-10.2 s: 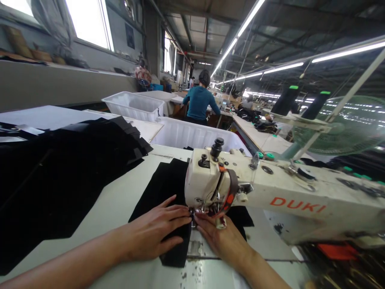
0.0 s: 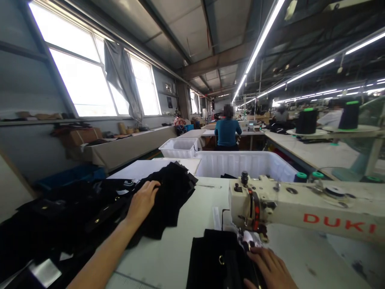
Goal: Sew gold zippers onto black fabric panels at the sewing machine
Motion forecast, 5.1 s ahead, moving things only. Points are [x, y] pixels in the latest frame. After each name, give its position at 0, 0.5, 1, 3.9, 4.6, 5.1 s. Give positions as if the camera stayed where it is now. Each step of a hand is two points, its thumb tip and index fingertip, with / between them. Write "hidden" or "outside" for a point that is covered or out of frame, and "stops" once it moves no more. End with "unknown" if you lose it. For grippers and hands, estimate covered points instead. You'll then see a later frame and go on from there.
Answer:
black fabric panel with gold ring: [219, 276] outside [220, 282] outside [216, 255] [217, 254]
gold zipper on black tape: outside outside outside outside [254, 276] [253, 273]
left hand: [158, 190]/[160, 187] [224, 245]/[224, 234] [233, 240]/[234, 237] [248, 287]/[250, 255] [248, 285]/[253, 246] [248, 287]/[250, 243]

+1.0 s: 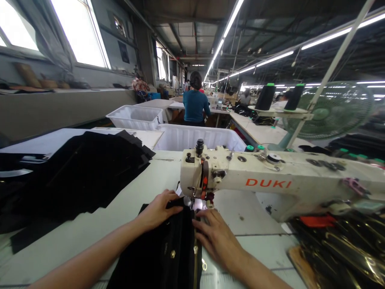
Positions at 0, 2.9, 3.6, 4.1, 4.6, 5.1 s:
black fabric panel with gold ring: [161, 249] [160, 261] [160, 226] [162, 225] stops
gold zipper on black tape: [196, 250] [197, 258] [195, 235] [195, 233] [195, 235] [195, 232]
left hand: [182, 208]/[183, 205] [189, 245]/[195, 218] [189, 243]/[198, 211] [188, 245]/[195, 210] [187, 239]/[196, 209] [187, 236]/[195, 208]
right hand: [199, 233]/[191, 224] [214, 234]/[215, 233] [198, 223]/[193, 212] stops

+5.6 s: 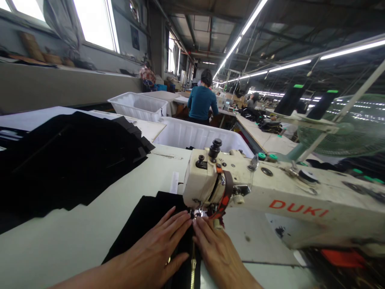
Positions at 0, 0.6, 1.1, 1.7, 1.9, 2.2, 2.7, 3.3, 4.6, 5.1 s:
black fabric panel with gold ring: [155, 237] [158, 237] [145, 263] [136, 280] [136, 279] [136, 277] [139, 277] [153, 240] [155, 222] [154, 224]
gold zipper on black tape: [194, 255] [194, 252] [193, 288] outside outside outside outside [194, 251] [192, 236] [197, 233]
left hand: [183, 253]/[196, 223] [184, 252]/[196, 222] outside/[195, 261] outside outside outside outside outside [188, 246]/[181, 255] [193, 279]/[200, 273]
right hand: [199, 236]/[193, 221] [206, 239]/[192, 221] [213, 277]/[193, 246] outside outside outside outside/[197, 287] [208, 238]/[192, 223] [199, 227]/[199, 225] [204, 226]/[198, 223]

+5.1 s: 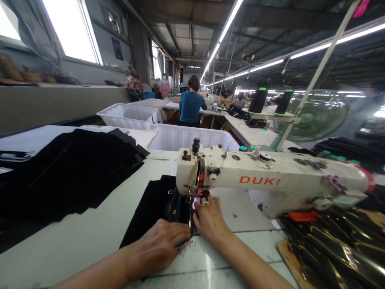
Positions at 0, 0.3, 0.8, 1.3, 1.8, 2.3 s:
black fabric panel with gold ring: [156, 213] [156, 216] [154, 217] [158, 203] [161, 196] [161, 188]
gold zipper on black tape: [192, 215] [190, 220] [190, 226] [189, 217] [190, 208] [189, 204]
left hand: [189, 242]/[195, 239] [184, 246]/[195, 241] [187, 276]/[199, 234] [181, 265]/[193, 218] [177, 260]/[189, 218] [181, 246]/[191, 207]
right hand: [198, 211]/[193, 209] [192, 190]/[192, 190] [197, 223]/[187, 216] [201, 226]/[190, 225] [199, 228]/[187, 224] [201, 225]/[188, 210]

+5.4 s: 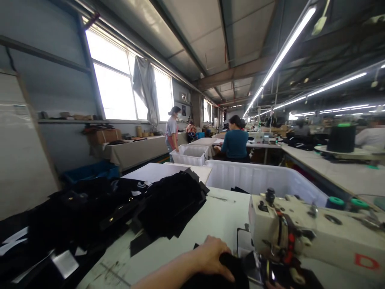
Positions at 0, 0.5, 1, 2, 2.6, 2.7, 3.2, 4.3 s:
black fabric panel with gold ring: [223, 275] outside outside [234, 288] [231, 276] stops
left hand: [240, 288]/[231, 264] [256, 288]/[251, 262] outside outside/[277, 285] outside/[277, 283] outside/[278, 282] outside/[278, 281] outside/[274, 274]

